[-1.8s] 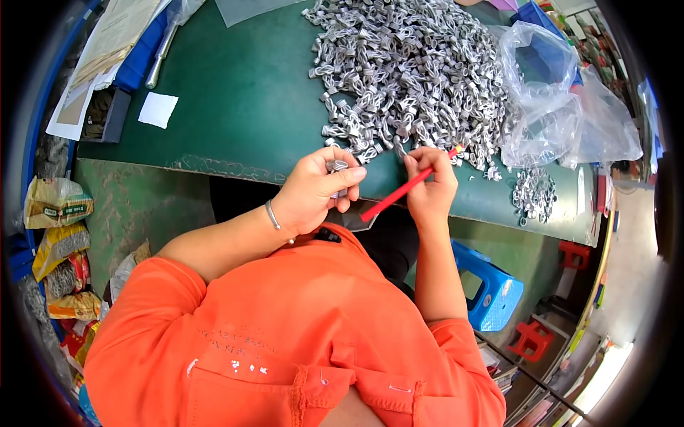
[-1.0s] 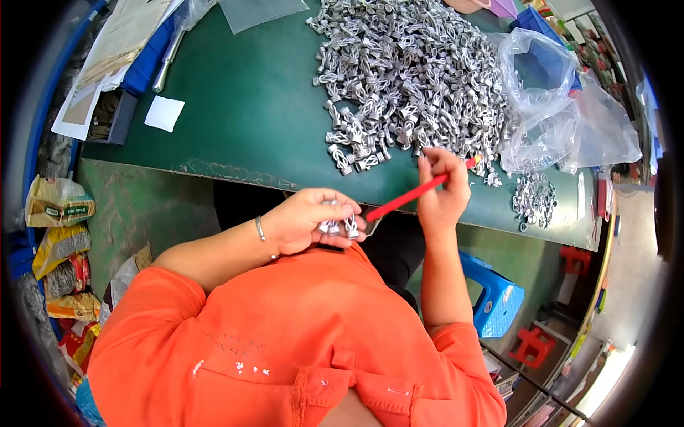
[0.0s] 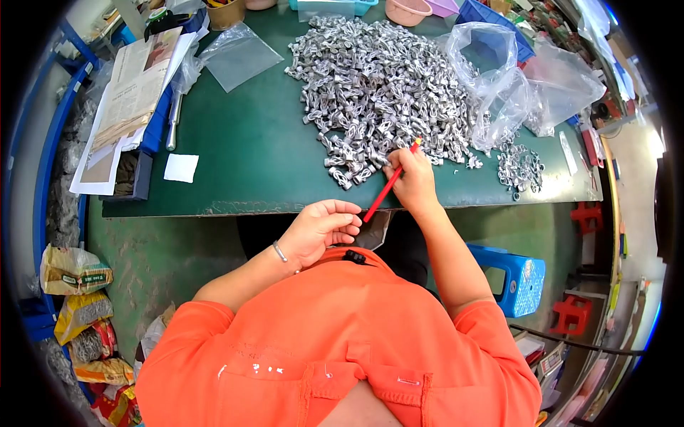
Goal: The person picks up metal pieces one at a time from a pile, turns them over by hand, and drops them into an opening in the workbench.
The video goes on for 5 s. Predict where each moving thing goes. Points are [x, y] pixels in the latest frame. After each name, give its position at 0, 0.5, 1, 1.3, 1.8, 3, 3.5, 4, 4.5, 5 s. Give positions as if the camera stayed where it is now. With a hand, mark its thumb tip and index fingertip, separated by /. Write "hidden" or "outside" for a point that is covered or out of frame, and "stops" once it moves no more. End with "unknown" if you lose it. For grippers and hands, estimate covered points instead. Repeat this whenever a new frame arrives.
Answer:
red stick tool with yellow tip: [391, 181] [403, 223] [392, 192] [383, 193] [390, 194] [389, 245] [392, 201] [393, 240] [364, 201] [380, 234]
silver metal piece: [383, 162] [373, 199] [348, 205] hidden hidden hidden hidden hidden hidden hidden
silver metal piece: hidden hidden hidden hidden [379, 169] [361, 221] hidden hidden hidden hidden
silver metal piece: hidden hidden hidden hidden hidden [369, 177] [372, 183] [367, 221] hidden hidden
silver metal piece: hidden hidden hidden hidden hidden [350, 179] [350, 179] [350, 179] [350, 177] [356, 218]
left hand: [348, 213]/[356, 212] [359, 202]/[359, 192] [341, 194]/[348, 192] [340, 228]/[336, 221] [346, 194]/[341, 177] [346, 226]/[346, 213] [352, 233]/[355, 220] [359, 230]/[360, 217] [343, 241]/[344, 231] [344, 221]/[345, 210]
right hand: [390, 167]/[398, 163] [383, 205]/[402, 203] [383, 176]/[397, 175] [378, 178]/[391, 177] [386, 173]/[395, 173] [370, 231]/[391, 227] [385, 189]/[393, 186] [378, 224]/[397, 224] [352, 188]/[364, 180] [364, 222]/[382, 222]

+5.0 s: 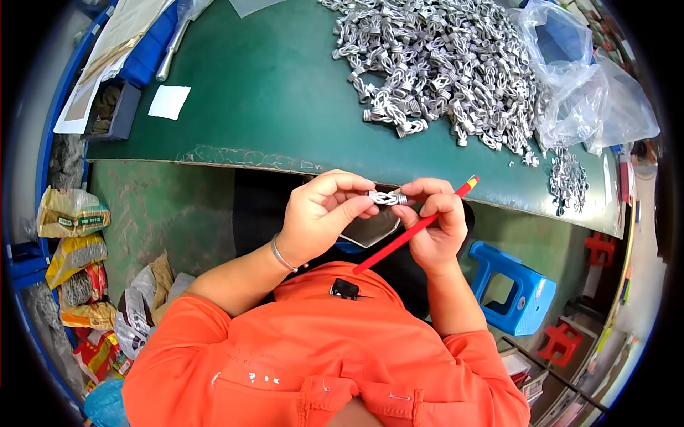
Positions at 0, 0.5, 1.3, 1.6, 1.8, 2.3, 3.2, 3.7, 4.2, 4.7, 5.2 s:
red stick tool with yellow tip: [416, 226] [408, 156] [423, 231] [419, 171] [416, 161] [427, 228] [405, 155] [417, 217] [433, 214] [421, 174] [435, 188]
silver metal piece: hidden [400, 119] [390, 195] hidden hidden hidden hidden hidden hidden hidden hidden
silver metal piece: [410, 128] [410, 128] [410, 128] [410, 128] [411, 131] [384, 187] hidden hidden hidden hidden hidden
silver metal piece: hidden hidden [381, 120] [381, 120] [381, 120] [381, 120] [380, 119] [378, 186] [376, 205] hidden hidden
silver metal piece: hidden hidden hidden hidden hidden hidden hidden hidden hidden [387, 137] [403, 143]
silver metal piece: hidden hidden hidden hidden hidden hidden hidden hidden hidden [401, 137] [426, 141]
left hand: [368, 198]/[373, 182] [356, 205]/[364, 193] [360, 204]/[367, 196] [354, 200]/[363, 197] [352, 200]/[360, 196] [365, 192]/[371, 167] [363, 209]/[371, 201] [362, 194]/[367, 175] [362, 196]/[367, 187] [374, 148]/[382, 117] [394, 163]/[396, 139]
right hand: [395, 204]/[422, 210] [397, 132]/[415, 125] [402, 200]/[428, 206] [409, 146]/[427, 145] [407, 143]/[423, 137] [399, 207]/[427, 191] [397, 139]/[409, 133] [392, 191]/[417, 189] [404, 188]/[436, 185] [415, 159]/[418, 150] [433, 156]/[443, 155]

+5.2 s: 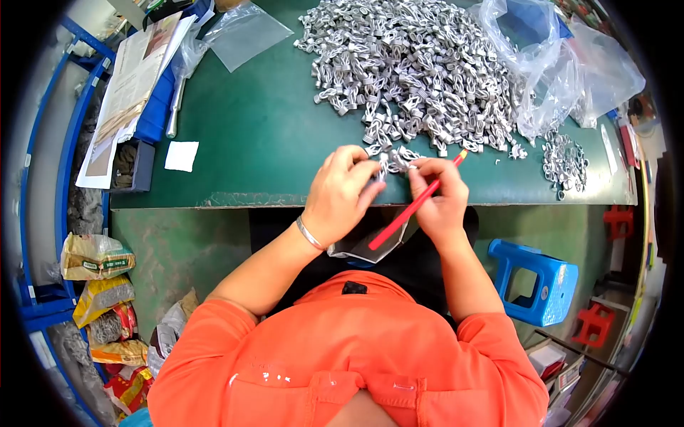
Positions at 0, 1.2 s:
red stick tool with yellow tip: [418, 201] [436, 219]
silver metal piece: [403, 161] [411, 180]
left hand: [378, 185]/[375, 164] [368, 220]/[372, 203]
right hand: [412, 172]/[420, 170] [430, 178]/[438, 182]

